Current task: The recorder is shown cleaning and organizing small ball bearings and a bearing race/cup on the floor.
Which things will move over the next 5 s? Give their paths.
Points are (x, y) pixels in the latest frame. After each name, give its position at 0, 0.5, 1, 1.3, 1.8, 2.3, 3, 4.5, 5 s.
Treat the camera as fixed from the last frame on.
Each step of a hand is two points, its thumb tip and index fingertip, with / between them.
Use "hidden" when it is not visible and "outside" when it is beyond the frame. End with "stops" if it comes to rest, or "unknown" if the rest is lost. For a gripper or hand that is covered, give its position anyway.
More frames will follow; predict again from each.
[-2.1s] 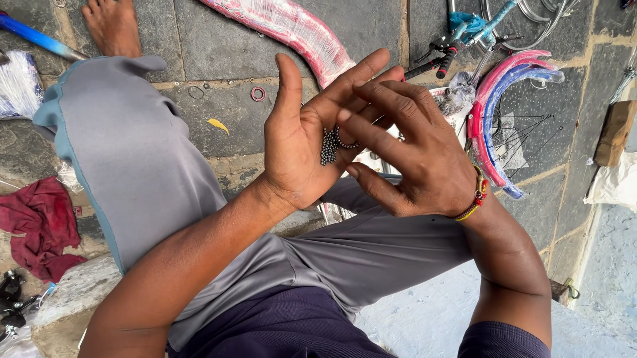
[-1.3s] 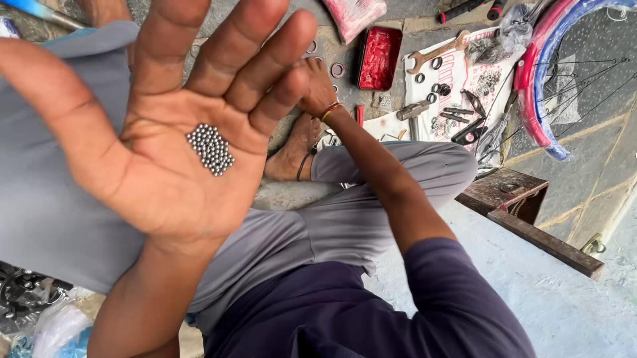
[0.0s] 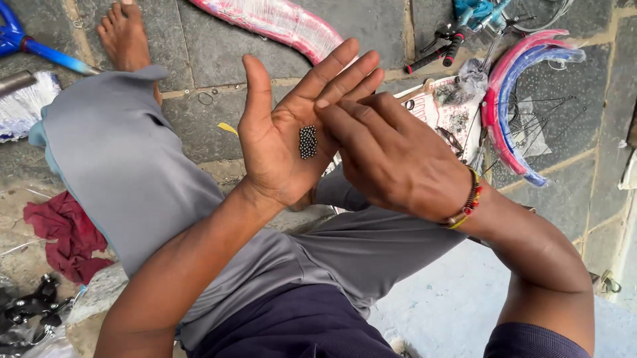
bunch of small steel ball bearings: (308, 142) (308, 147) (308, 149) (307, 149) (313, 150) (315, 147) (317, 151) (316, 153) (314, 155)
metal bearing race ring: hidden (328, 136) (329, 137) (328, 139) (333, 140) (343, 144) (338, 142) stops
left hand: (238, 65)/(352, 54) (242, 67)/(358, 61) (240, 70)/(354, 61) (242, 72)/(353, 62) (249, 72)/(359, 64) (250, 71)/(359, 63) (250, 72)/(367, 67) (259, 76)/(367, 76) (246, 72)/(366, 73)
right hand: (349, 147)/(330, 101) (343, 182)/(336, 127) (339, 196)/(327, 156) (336, 200)/(324, 155) (331, 185)/(344, 119) (350, 160)/(338, 101) (346, 176)/(339, 134) (338, 159)/(324, 115) (344, 176)/(334, 137)

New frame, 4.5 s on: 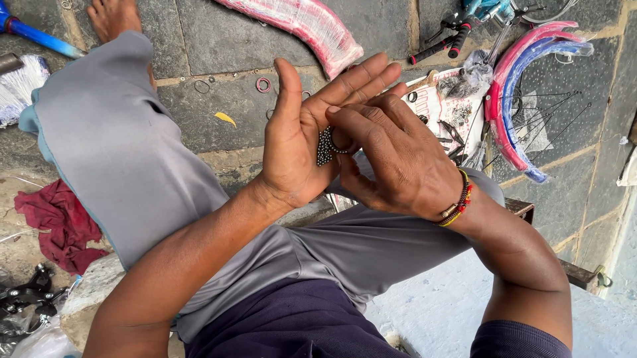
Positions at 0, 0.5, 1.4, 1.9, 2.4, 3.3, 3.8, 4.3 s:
left hand: (269, 65)/(381, 68) (256, 62)/(380, 65) (258, 65)/(376, 67) (257, 68)/(374, 67) (258, 73)/(368, 69) (262, 72)/(375, 68) (258, 63)/(373, 59) (267, 70)/(375, 72)
right hand: (347, 154)/(335, 109) (353, 172)/(345, 132) (345, 175)/(337, 135) (335, 178)/(342, 120) (348, 160)/(333, 102) (336, 188)/(329, 138) (354, 155)/(352, 102) (346, 164)/(333, 120)

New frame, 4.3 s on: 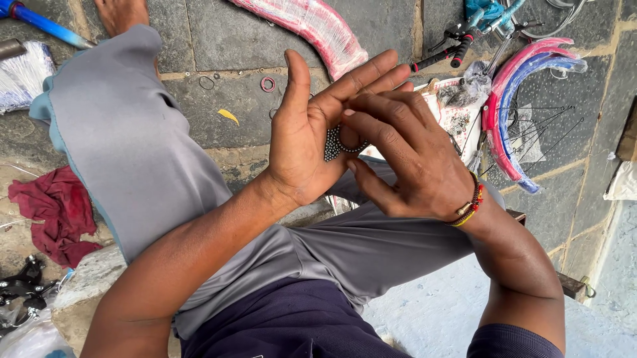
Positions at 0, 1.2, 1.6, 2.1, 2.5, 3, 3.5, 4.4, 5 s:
metal bearing race ring: (350, 136) (337, 134) (347, 135) (348, 136) (348, 135) (349, 133) (351, 132) (341, 137) (341, 139)
left hand: (280, 60)/(391, 66) (276, 64)/(377, 65) (268, 58)/(382, 60) (271, 60)/(384, 63) (270, 59)/(383, 62) (271, 56)/(384, 59) (268, 60)/(383, 59) (266, 67)/(375, 68) (264, 68)/(375, 68)
right hand: (357, 159)/(348, 114) (343, 155)/(340, 107) (349, 177)/(346, 134) (349, 173)/(346, 127) (347, 174)/(343, 127) (344, 180)/(334, 137) (345, 164)/(353, 105) (347, 174)/(342, 130) (340, 177)/(332, 133)

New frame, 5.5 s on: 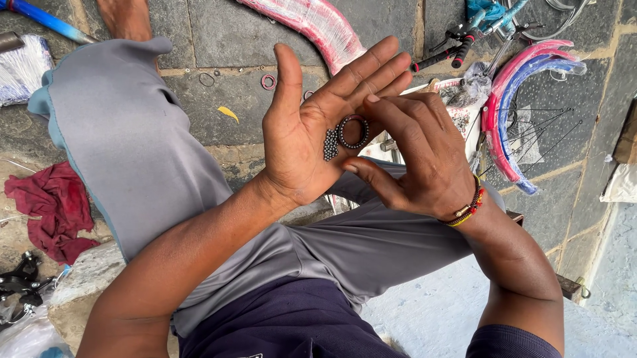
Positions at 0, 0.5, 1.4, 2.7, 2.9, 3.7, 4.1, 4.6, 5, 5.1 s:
bunch of small steel ball bearings: (330, 144) (328, 145) (329, 150) (321, 148) (320, 152) stops
metal bearing race ring: (353, 131) (363, 137) (354, 138) (350, 137) (341, 138) (347, 137) (357, 136) (342, 140) stops
right hand: (347, 168)/(364, 106) (363, 154)/(365, 90) (358, 175)/(348, 135) (354, 153)/(342, 94) (342, 155)/(331, 106) (347, 179)/(336, 138) (355, 154)/(354, 104) (347, 154)/(335, 110) (348, 175)/(340, 135) (346, 180)/(335, 140)

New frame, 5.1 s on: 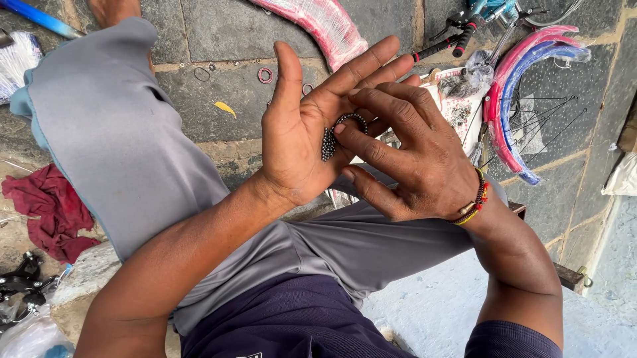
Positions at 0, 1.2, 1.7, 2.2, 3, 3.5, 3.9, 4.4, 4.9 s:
bunch of small steel ball bearings: (328, 144) (274, 150) (289, 129) (268, 138) (357, 174) (348, 175) stops
metal bearing race ring: (350, 130) hidden (307, 89) stops
left hand: (269, 53)/(389, 54) (137, 114)/(261, 52) (163, 127)/(280, 70) (144, 59)/(273, 13) (331, 113)/(399, 105) (305, 113)/(388, 99) (303, 114)/(387, 95) (306, 112)/(390, 94) (306, 116)/(390, 100)
right hand: (351, 172)/(342, 130) (300, 115)/(310, 87) (304, 115)/(306, 86) (319, 96)/(326, 80) (373, 185)/(360, 154) (365, 203)/(365, 167) (362, 210)/(360, 182) (359, 210)/(361, 173) (365, 183)/(379, 145)

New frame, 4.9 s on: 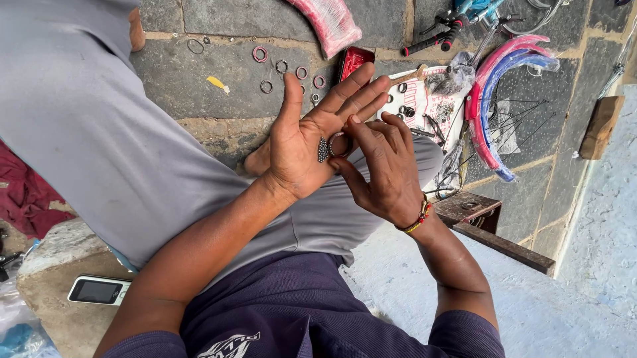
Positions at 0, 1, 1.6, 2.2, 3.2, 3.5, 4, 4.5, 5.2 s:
metal bearing race ring: (340, 144) (351, 147) (350, 148) (359, 154) (353, 148) (354, 145) (357, 152) (348, 154) (355, 150)
left hand: (280, 79)/(369, 75) (298, 74)/(386, 77) (299, 78)/(387, 79) (295, 75)/(384, 77) (298, 80)/(384, 81) (300, 81)/(384, 81) (295, 77)/(380, 78) (299, 77)/(388, 85) (292, 76)/(380, 77)
right hand: (335, 163)/(354, 120) (341, 183)/(348, 148) (334, 188)/(344, 150) (358, 171)/(366, 117) (338, 181)/(348, 141) (335, 185)/(348, 145) (359, 168)/(361, 118) (344, 185)/(349, 144) (352, 167)/(361, 121)

